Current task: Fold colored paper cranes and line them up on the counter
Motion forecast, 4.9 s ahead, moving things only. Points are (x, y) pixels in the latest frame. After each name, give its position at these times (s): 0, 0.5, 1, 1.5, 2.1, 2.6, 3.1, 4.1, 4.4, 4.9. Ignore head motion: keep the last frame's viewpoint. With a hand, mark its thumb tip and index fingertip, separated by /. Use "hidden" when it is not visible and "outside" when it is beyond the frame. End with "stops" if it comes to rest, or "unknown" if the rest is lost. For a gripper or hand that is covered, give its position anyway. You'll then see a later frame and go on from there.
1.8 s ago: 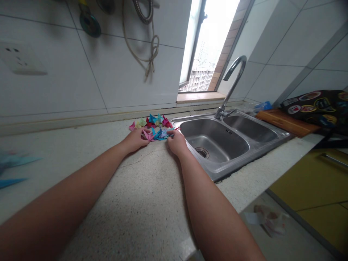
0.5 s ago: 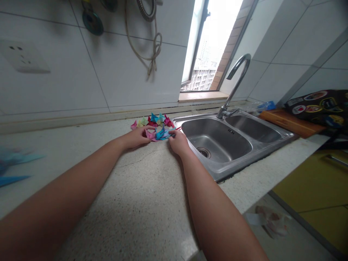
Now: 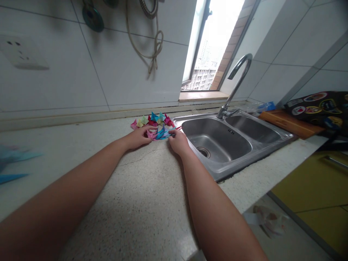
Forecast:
left hand: (152, 141)/(158, 129) (156, 140)/(157, 130) (156, 136)/(155, 130) (156, 131)/(156, 128) (159, 134)/(157, 129) (160, 136)/(158, 129) (161, 140)/(158, 128) (156, 139)/(152, 129) stops

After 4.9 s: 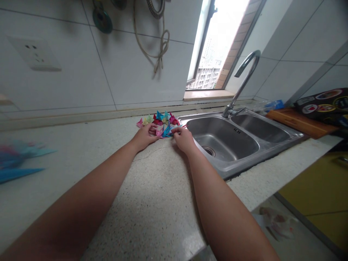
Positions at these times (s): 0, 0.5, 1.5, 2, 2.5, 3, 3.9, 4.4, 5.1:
right hand: (176, 134)/(171, 132) (171, 136)/(166, 133) (171, 138)/(165, 132) (170, 140)/(164, 134) (171, 140)/(165, 135) (190, 127)/(189, 128) (186, 131)/(183, 127) unknown

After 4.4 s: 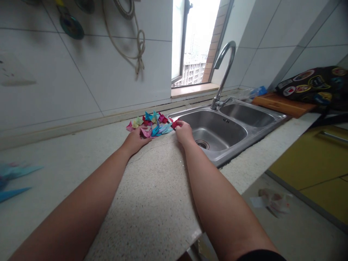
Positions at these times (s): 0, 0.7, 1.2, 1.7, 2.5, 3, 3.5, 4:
left hand: (152, 139)/(148, 129) (152, 139)/(150, 130) (153, 139)/(152, 129) (156, 139)/(153, 130) (157, 138)/(155, 127) (157, 137)/(155, 128) (157, 135)/(154, 126) (160, 137)/(157, 127)

